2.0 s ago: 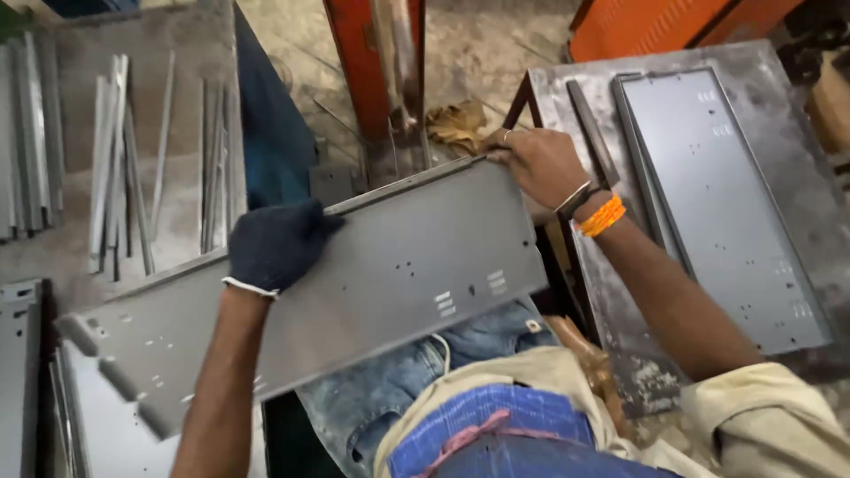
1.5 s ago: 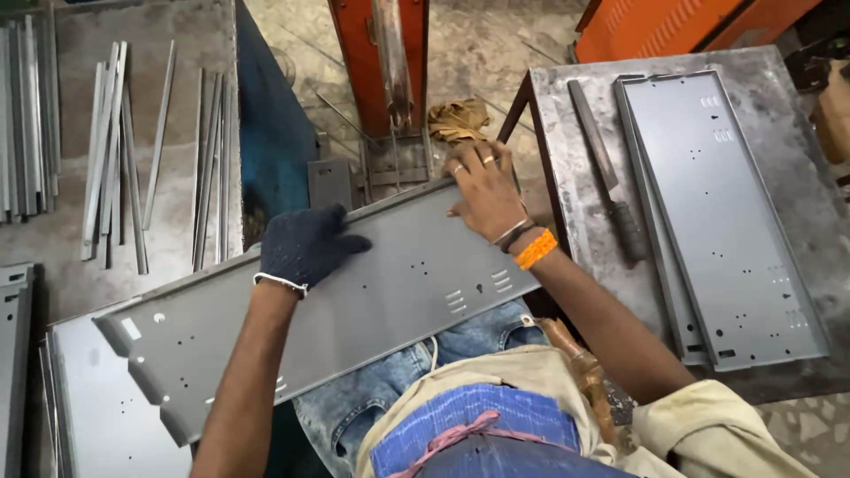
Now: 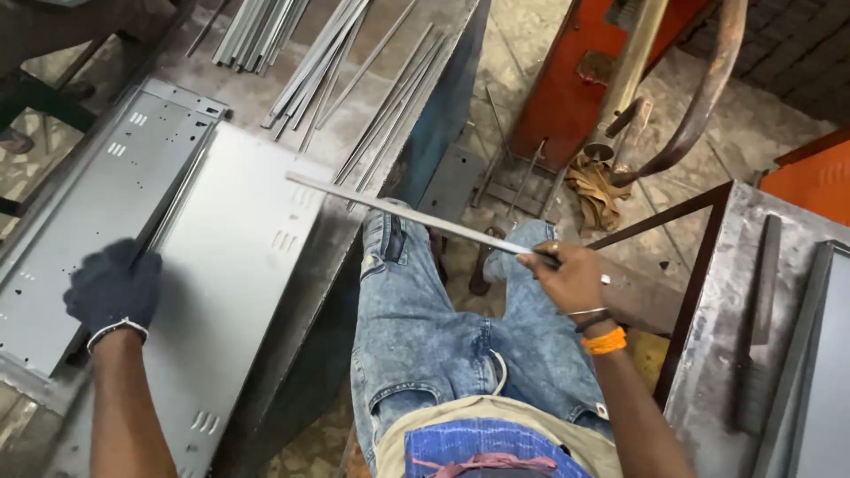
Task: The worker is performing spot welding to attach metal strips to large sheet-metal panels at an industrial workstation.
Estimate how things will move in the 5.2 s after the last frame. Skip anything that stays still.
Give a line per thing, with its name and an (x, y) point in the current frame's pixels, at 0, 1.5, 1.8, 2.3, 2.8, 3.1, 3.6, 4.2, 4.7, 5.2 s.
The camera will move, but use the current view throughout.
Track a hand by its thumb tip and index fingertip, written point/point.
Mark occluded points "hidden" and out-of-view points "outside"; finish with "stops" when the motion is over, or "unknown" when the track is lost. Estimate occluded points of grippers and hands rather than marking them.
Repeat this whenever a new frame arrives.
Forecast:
grey sheet-metal panel: (212, 303) hidden hidden hidden (262, 229) stops
grey sheet-metal panel: (826, 385) outside outside outside (781, 254) (743, 227) (684, 180) (658, 179) (642, 177) (628, 170)
long metal spacer bar: (445, 227) outside outside outside outside (789, 201) outside (697, 97) (725, 96) (732, 100)
left hand: (152, 248)/(138, 250) (729, 354)/(724, 363) (808, 446)/(792, 436) (777, 391)/(782, 365) (645, 288)/(634, 250) (547, 243)/(538, 214) (524, 111)/(492, 87) (509, 125)/(520, 42) (394, 61)/(387, 49) (365, 190)/(350, 188)
right hand: (522, 258)/(533, 256) (842, 461)/outside outside outside (795, 310)/(790, 282) (768, 289)/(753, 273) outside (696, 100)/(713, 84) (730, 101)/(741, 91) (738, 112)/(753, 99)

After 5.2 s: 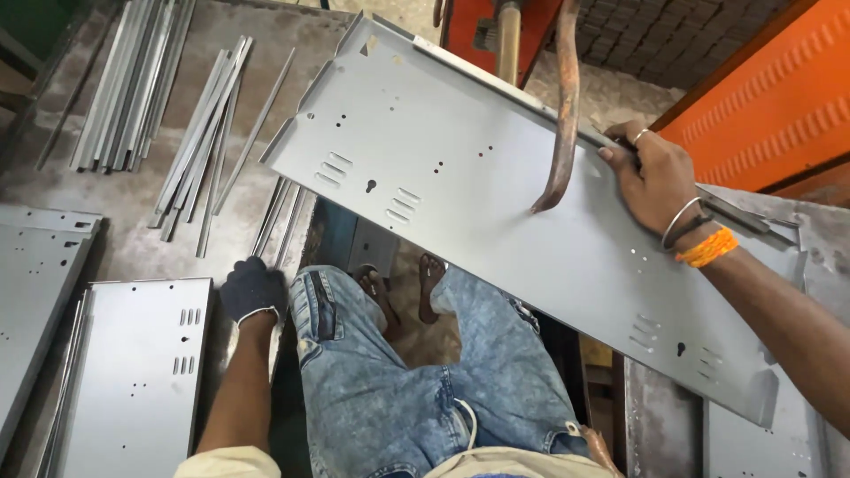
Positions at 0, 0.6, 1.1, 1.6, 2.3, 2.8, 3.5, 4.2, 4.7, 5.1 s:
grey sheet-metal panel: (525, 219) (520, 216) (533, 222) (530, 224) (544, 237) (540, 229) (537, 228) (540, 239) (529, 322) (537, 319)
long metal spacer bar: (598, 138) (589, 141) (586, 136) (565, 132) (554, 132) (554, 135) (550, 134) (551, 142) (550, 210) (558, 211)
thin metal strip: hidden (286, 242) (292, 243) (298, 224) (546, 144) (551, 143) (546, 141) (547, 149) (548, 219) (556, 219)
left hand: (279, 271)/(262, 273) (277, 302)/(266, 310) (268, 317)/(281, 316) (97, 291)/(99, 285) (401, 140)/(391, 130) (343, 124)/(346, 115) (341, 111)/(336, 72) (349, 150)/(354, 137) (355, 215)/(347, 203) (360, 224)/(350, 211)
right hand: (605, 149)/(615, 134) (600, 154)/(605, 137) (598, 149)/(597, 130) (570, 133)/(568, 126) (563, 144)/(556, 129) (579, 144)/(575, 139) (582, 142)/(586, 144) (567, 144)/(579, 142) (568, 213)/(582, 200) (568, 225)/(581, 219)

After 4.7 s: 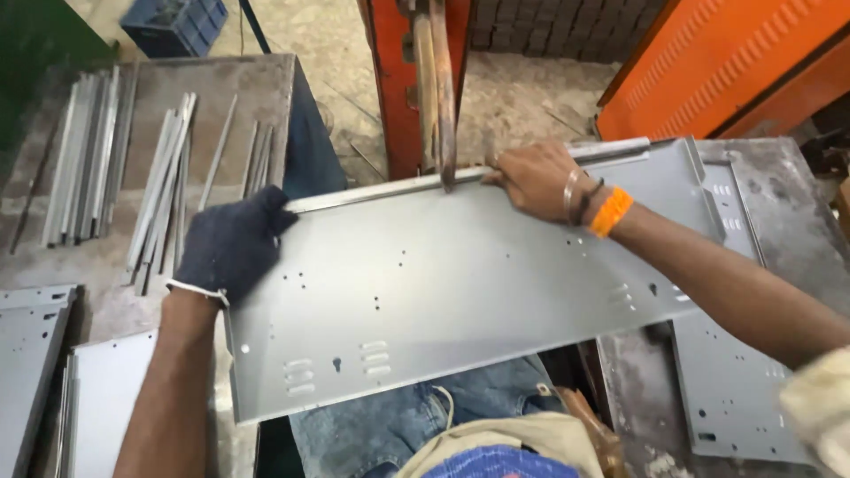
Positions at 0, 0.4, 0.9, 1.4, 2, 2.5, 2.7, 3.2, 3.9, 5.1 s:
grey sheet-metal panel: (471, 279) (477, 274) (541, 280) (559, 265) (632, 267) (628, 271) (599, 271) (418, 279) (374, 313) (330, 334)
long metal spacer bar: (467, 174) (473, 173) (542, 181) (555, 165) (618, 169) (620, 176) (590, 173) (422, 183) (375, 206) (326, 248)
thin metal strip: (467, 182) (473, 180) (539, 189) (552, 173) (615, 177) (617, 184) (588, 182) (422, 191) (374, 214) (326, 254)
left hand: (290, 212)/(282, 203) (296, 220)/(287, 211) (367, 209)/(364, 199) (380, 197)/(376, 189) (421, 156)/(437, 161) (417, 152)/(437, 154) (415, 169)/(412, 161) (258, 207)/(235, 192) (420, 213)/(396, 210) (352, 254)/(323, 255)
right hand: (487, 174)/(500, 162) (487, 184)/(501, 178) (542, 187)/(566, 175) (554, 175)/(577, 168) (621, 179)/(646, 169) (624, 183)/(644, 167) (592, 181)/(610, 160) (517, 185)/(533, 179) (475, 200)/(490, 194) (518, 197)/(513, 192)

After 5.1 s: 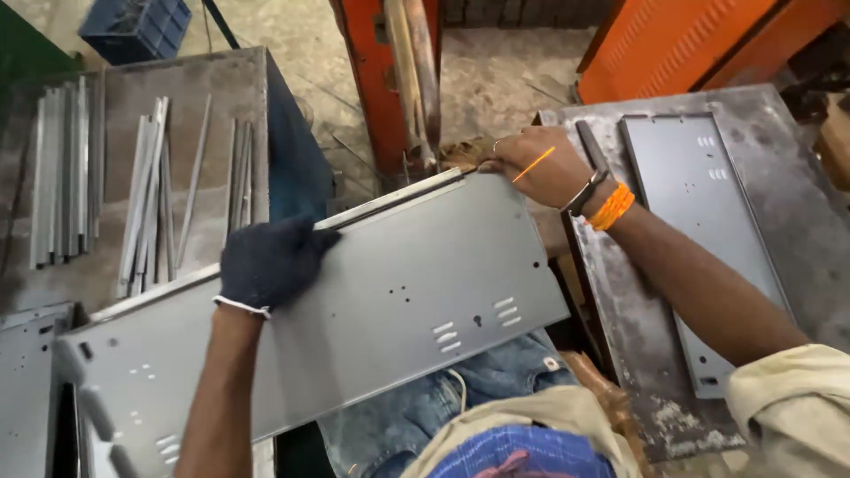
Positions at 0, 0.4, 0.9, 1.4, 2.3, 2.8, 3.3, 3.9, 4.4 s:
grey sheet-metal panel: (325, 316) (349, 353) (358, 348) (336, 366) (105, 419) stops
grey sheet-metal panel: (704, 239) (704, 239) (704, 239) (704, 239) (704, 239) (704, 239) (704, 239) (683, 202) (584, 190)
long metal spacer bar: (312, 232) (379, 259) (376, 264) (564, 230) (348, 285) (612, 228) (661, 256) (667, 189) (698, 146)
thin metal strip: (312, 239) (346, 274) (344, 281) (307, 292) hidden hidden hidden hidden hidden
left hand: (338, 236)/(310, 241) (387, 270)/(360, 271) (382, 275)/(364, 263) (340, 279)/(327, 282) (252, 294)/(264, 287) (566, 281)/(566, 262) (578, 268)/(580, 265) (669, 275)/(651, 251) (518, 248)/(520, 213)
right hand: (499, 163)/(494, 159) (471, 247)/(469, 205) (424, 266)/(425, 228) (653, 243)/(666, 238) (407, 296)/(422, 284) (608, 270)/(621, 273) (663, 301)/(678, 294) (660, 248)/(651, 253) (694, 228)/(670, 229)

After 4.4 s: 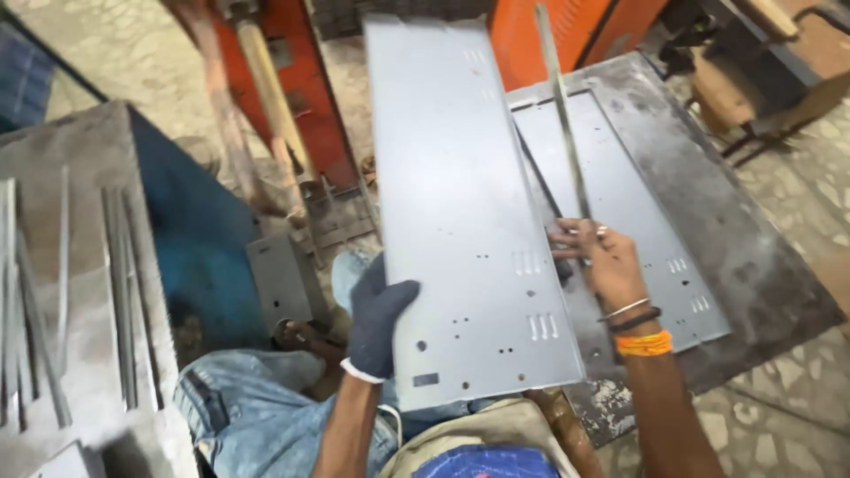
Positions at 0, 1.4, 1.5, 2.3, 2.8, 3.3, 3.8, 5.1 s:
grey sheet-metal panel: (458, 219) (259, 240) (250, 238) (255, 229) (259, 234) (261, 226) (276, 236) (256, 229)
long metal spacer bar: (568, 146) (341, 155) (297, 154) (302, 121) (298, 130) (276, 129) (266, 137) (258, 134)
thin metal strip: hidden hidden hidden hidden (135, 355) outside (93, 319) (260, 143)
left hand: (412, 289)/(412, 248) (119, 315)/(61, 222) (113, 309)/(53, 218) (92, 343)/(91, 344) (146, 382)/(138, 387) outside outside (30, 227)/(30, 206)
right hand: (583, 224)/(565, 228) (377, 140)/(382, 131) (326, 134)/(331, 119) (321, 122)/(339, 115) (322, 129)/(327, 118) (303, 115)/(309, 111) (307, 118)/(297, 115) (304, 125)/(303, 116)

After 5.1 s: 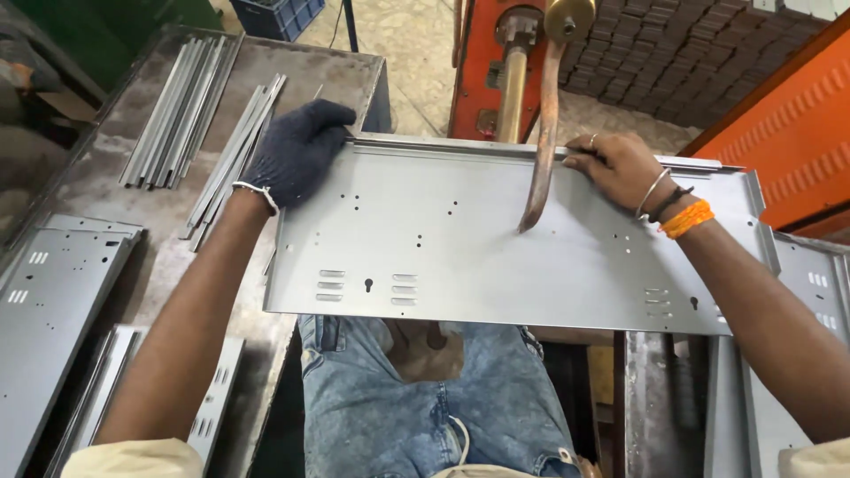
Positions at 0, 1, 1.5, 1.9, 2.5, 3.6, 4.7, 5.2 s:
grey sheet-metal panel: (518, 236) (516, 235) (503, 251) (496, 273) (502, 324) (588, 336) (641, 344) (679, 342)
long metal spacer bar: (538, 150) (536, 148) (531, 159) (519, 174) (527, 220) (609, 232) (661, 246) (694, 240)
thin metal strip: (534, 158) (533, 156) (527, 167) (517, 183) (525, 228) (607, 240) (659, 255) (692, 248)
left hand: (344, 134)/(350, 118) (345, 129)/(352, 112) (359, 154)/(358, 144) (351, 170)/(343, 159) (351, 217)/(341, 205) (425, 229)/(415, 211) (477, 227)/(475, 208) (469, 202)/(486, 167)
right hand: (570, 159)/(569, 150) (572, 155)/(568, 149) (590, 167)/(590, 156) (603, 187)/(615, 189) (609, 237)/(630, 242) (619, 246)/(653, 236) (670, 260)/(707, 259) (701, 248)/(743, 253)

